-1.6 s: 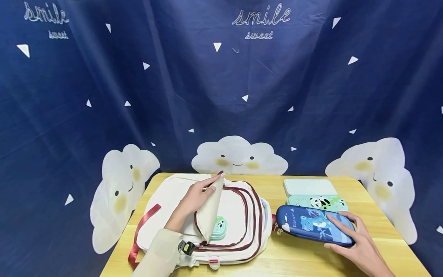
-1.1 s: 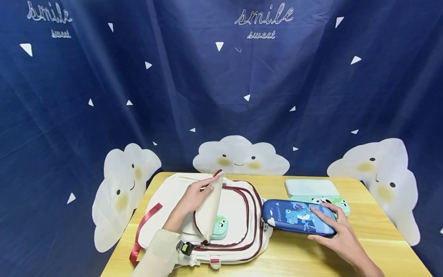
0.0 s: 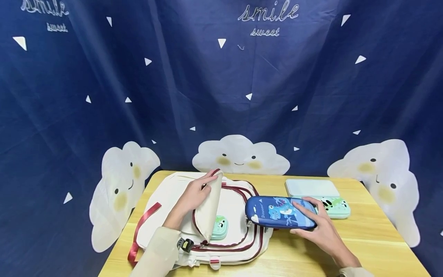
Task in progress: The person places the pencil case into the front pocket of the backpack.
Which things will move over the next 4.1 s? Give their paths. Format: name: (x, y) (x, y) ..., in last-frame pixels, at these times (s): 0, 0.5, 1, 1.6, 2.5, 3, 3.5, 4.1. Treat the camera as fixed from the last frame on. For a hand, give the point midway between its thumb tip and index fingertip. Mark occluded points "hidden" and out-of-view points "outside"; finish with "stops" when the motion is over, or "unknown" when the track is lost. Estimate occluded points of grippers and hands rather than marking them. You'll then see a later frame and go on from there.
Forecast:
blue cartoon pencil case: (281, 212) (273, 210) (265, 207) (256, 206) (245, 204) (241, 204) (236, 204) (236, 204)
right hand: (292, 217) (284, 215) (274, 211) (264, 210) (253, 208) (249, 208) stops

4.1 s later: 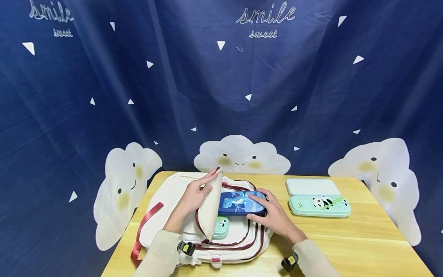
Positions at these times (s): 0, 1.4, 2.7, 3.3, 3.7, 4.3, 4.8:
blue cartoon pencil case: (237, 203) (232, 201) (229, 204) (229, 204) stops
right hand: (247, 206) (242, 205) (230, 209) (230, 208) (227, 208) (223, 210) (228, 209)

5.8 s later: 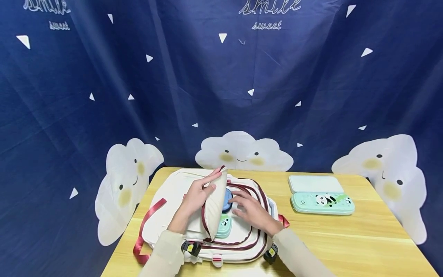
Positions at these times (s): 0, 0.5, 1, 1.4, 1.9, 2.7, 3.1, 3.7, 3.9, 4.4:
right hand: (230, 208) (245, 208) (257, 208) (269, 207) (280, 209) (292, 208) (300, 209) (309, 208) (313, 209) (318, 209)

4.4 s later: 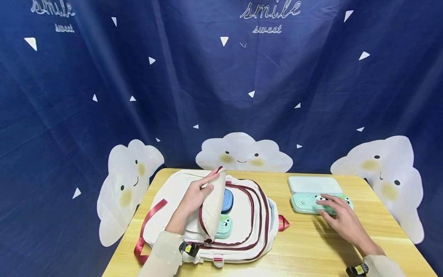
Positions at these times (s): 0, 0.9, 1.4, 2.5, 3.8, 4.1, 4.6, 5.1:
right hand: (318, 209) (327, 207) (330, 205) (332, 208) stops

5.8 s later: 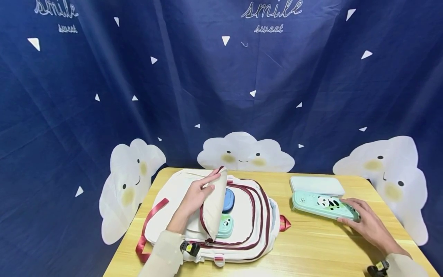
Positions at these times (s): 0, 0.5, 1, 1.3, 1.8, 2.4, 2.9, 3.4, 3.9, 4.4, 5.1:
mint green panda pencil case: (325, 205) (323, 204) (319, 202) (314, 202) (309, 202) (301, 203) (294, 206) (286, 208) (278, 211) (270, 212) (263, 213)
right hand: (340, 210) (338, 207) (333, 206) (328, 206) (324, 207) (316, 208) (308, 210) (301, 211) (293, 213) (284, 214) (277, 214)

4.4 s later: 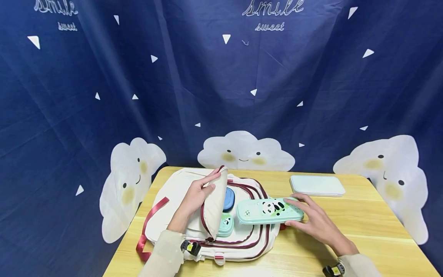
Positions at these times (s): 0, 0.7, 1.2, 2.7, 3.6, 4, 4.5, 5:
mint green panda pencil case: (270, 211) (263, 212) (259, 212) (251, 214) (245, 216) (239, 215) (234, 214) (234, 215)
right hand: (285, 213) (278, 213) (274, 213) (264, 216) (258, 219) (251, 219) (246, 218) (250, 218)

